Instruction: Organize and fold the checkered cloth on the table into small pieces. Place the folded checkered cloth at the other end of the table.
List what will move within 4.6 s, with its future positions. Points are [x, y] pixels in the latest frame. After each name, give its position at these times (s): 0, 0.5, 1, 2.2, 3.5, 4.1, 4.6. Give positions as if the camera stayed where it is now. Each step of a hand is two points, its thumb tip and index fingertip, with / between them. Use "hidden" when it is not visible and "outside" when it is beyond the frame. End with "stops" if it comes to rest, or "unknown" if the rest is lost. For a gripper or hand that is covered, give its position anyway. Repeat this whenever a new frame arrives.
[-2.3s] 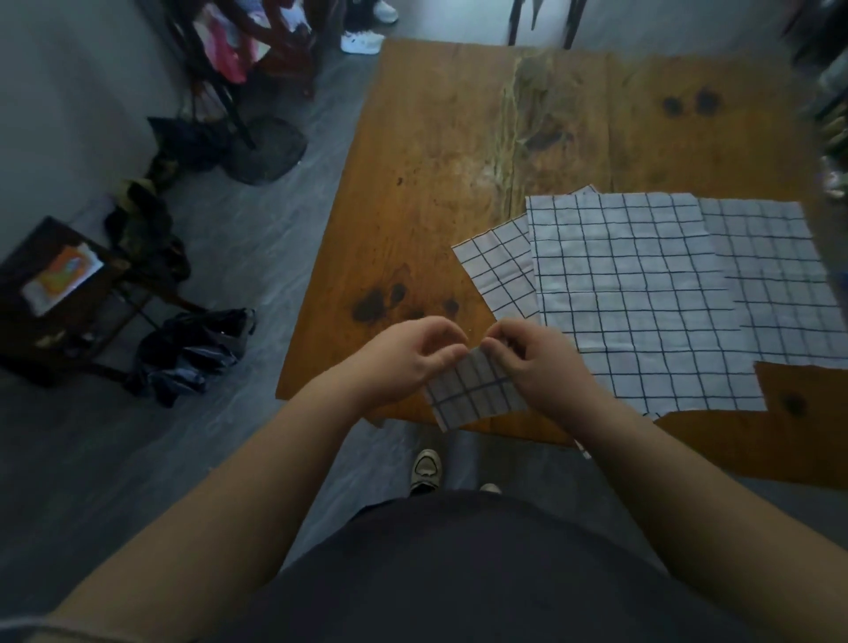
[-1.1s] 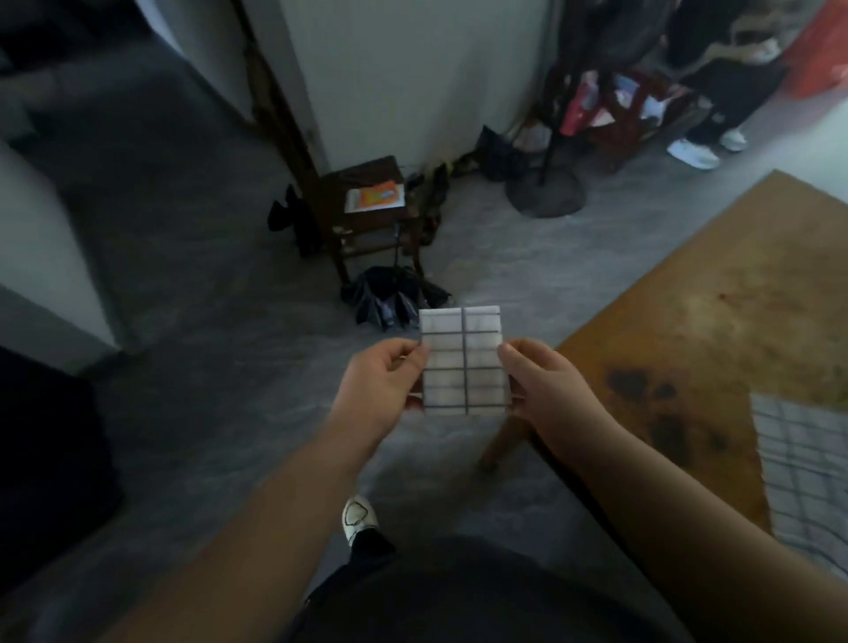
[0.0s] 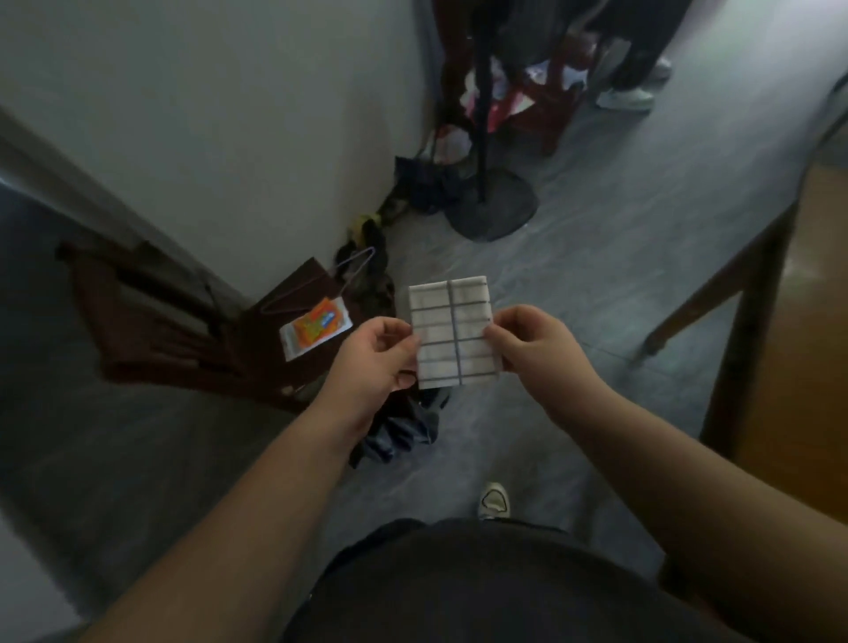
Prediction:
white checkered cloth: [453, 331] [579, 170] [682, 55] outside outside outside outside
left hand: [418, 337]/[414, 335] [552, 147]/[552, 144] [665, 21]/[665, 19] outside outside outside [803, 87]/[796, 108]
right hand: [486, 326]/[484, 333] [610, 157]/[602, 164] [715, 27]/[706, 35] outside outside outside [756, 79]/[721, 96]

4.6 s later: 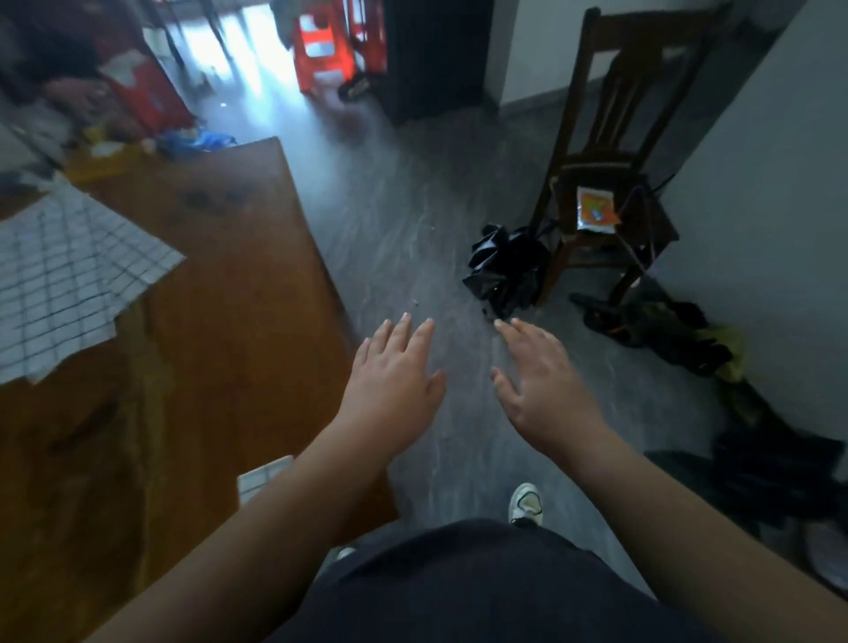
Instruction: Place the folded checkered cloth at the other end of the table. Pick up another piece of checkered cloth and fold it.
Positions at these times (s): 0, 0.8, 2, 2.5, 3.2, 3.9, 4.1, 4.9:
left hand: [444, 361]/[427, 306] [507, 197]/[481, 166] outside outside [2, 13]/outside [13, 123]/[2, 146] [24, 169]/[11, 190] [90, 187]/[88, 209]
right hand: [495, 369]/[501, 323] [546, 188]/[545, 158] outside outside outside outside outside outside

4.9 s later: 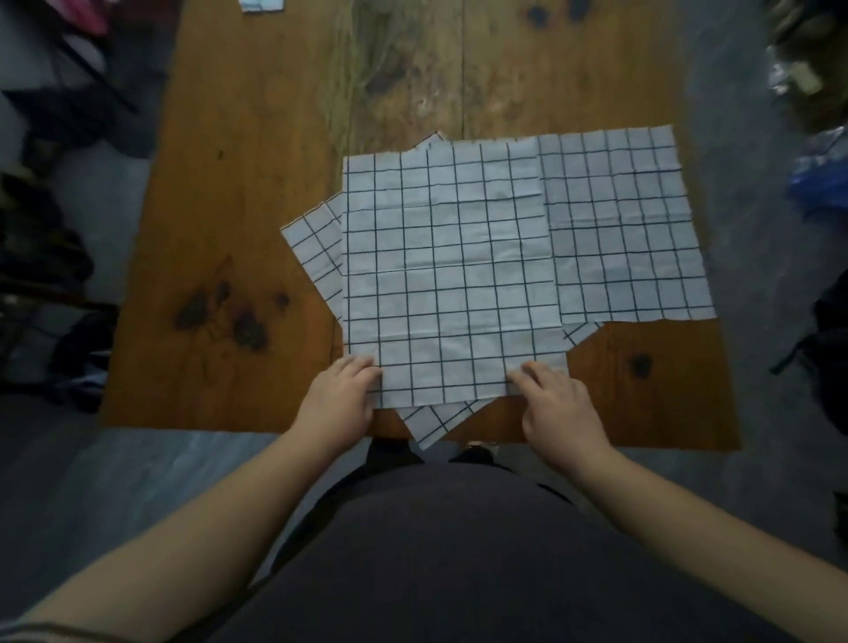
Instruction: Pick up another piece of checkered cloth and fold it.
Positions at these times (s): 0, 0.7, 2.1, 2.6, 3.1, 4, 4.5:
white checkered cloth: [450, 269] [435, 295] [421, 352] [440, 314] [439, 301] stops
left hand: [365, 393]/[379, 359] [344, 435]/[347, 425] [302, 417]/[305, 407] [342, 268]/[342, 264] [350, 241]/[350, 242] [339, 358]/[327, 349] [335, 360]/[327, 363]
right hand: [531, 408]/[512, 367] [534, 422]/[527, 422] [544, 424]/[536, 416] [535, 262]/[530, 262] [516, 228]/[511, 232] [544, 354]/[559, 341] [552, 348]/[552, 352]

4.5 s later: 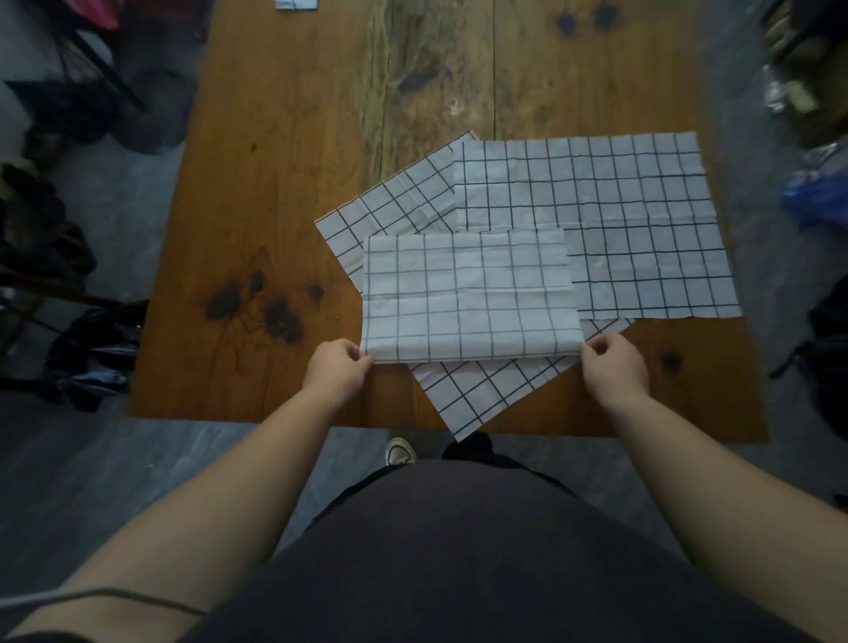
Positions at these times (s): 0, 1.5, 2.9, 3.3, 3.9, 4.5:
white checkered cloth: [470, 296] [468, 292] [467, 291] [467, 289] [454, 287] [366, 289]
left hand: [370, 352]/[363, 356] [406, 392]/[394, 347] [457, 355]/[457, 347] [457, 352]/[456, 346] [439, 329]/[440, 326] [327, 258]/[332, 261]
right hand: [587, 342]/[587, 346] [527, 383]/[535, 342] [484, 352]/[483, 351] [488, 351]/[487, 349] [469, 337]/[468, 327] [397, 282]/[395, 275]

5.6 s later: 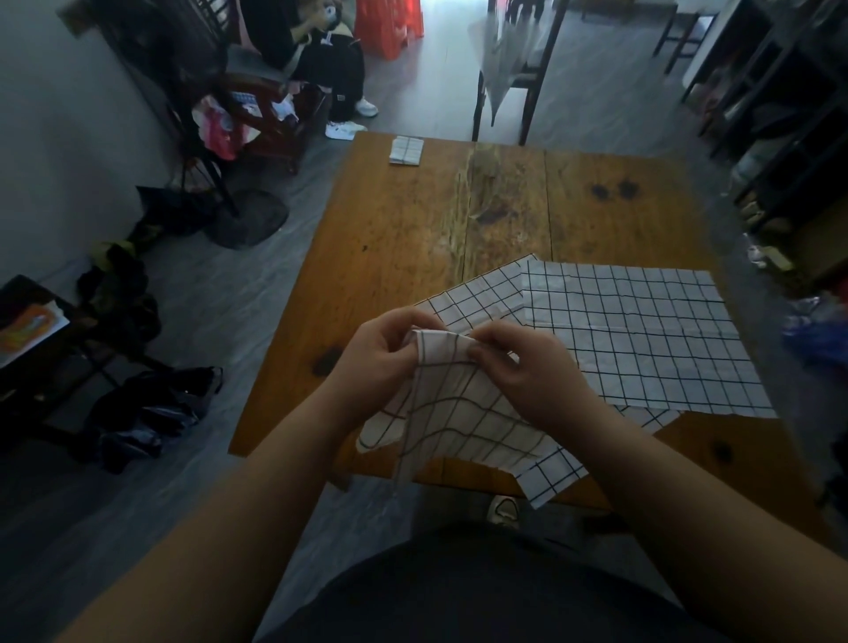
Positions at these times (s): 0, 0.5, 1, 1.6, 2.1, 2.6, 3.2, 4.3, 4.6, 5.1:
white checkered cloth: [453, 404] [460, 396] [456, 367] [430, 367] [439, 399] [412, 407] [431, 422] [441, 385] [430, 406] [400, 415]
left hand: [438, 340]/[447, 337] [443, 330]/[453, 331] [406, 300]/[415, 303] [386, 321]/[392, 326] [360, 355]/[371, 358] [408, 379]/[421, 378] [420, 382]/[430, 386] [402, 339]/[413, 345] [390, 358]/[394, 364] [355, 357]/[354, 350]
right hand: [472, 348]/[466, 349] [484, 355]/[485, 359] [526, 340]/[526, 337] [514, 356]/[508, 357] [532, 372]/[525, 377] [463, 385]/[454, 357] [447, 394]/[442, 402] [499, 362]/[495, 370] [487, 365]/[484, 375] [451, 368]/[453, 366]

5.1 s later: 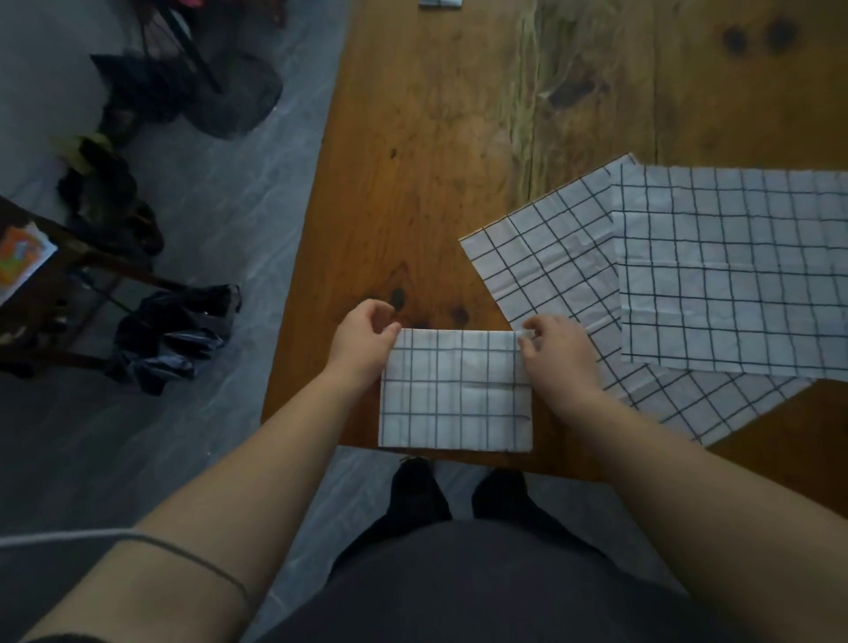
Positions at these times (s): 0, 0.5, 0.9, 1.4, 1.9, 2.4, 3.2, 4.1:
white checkered cloth: [457, 390] [452, 387] [452, 387] [452, 387] [452, 387] [452, 387] [452, 400] [448, 346]
left hand: [397, 321]/[394, 309] [451, 369]/[445, 325] [406, 372]/[397, 323] [432, 381]/[427, 335] [388, 421]/[387, 369] [368, 449]/[385, 406] [415, 362]/[431, 340] [412, 310]/[417, 313]
right hand: [522, 333]/[523, 327] [455, 368]/[459, 330] [503, 370]/[518, 328] [474, 375]/[484, 334] [462, 387]/[466, 341] [383, 397]/[375, 363] [469, 343]/[468, 325] [513, 345]/[536, 323]

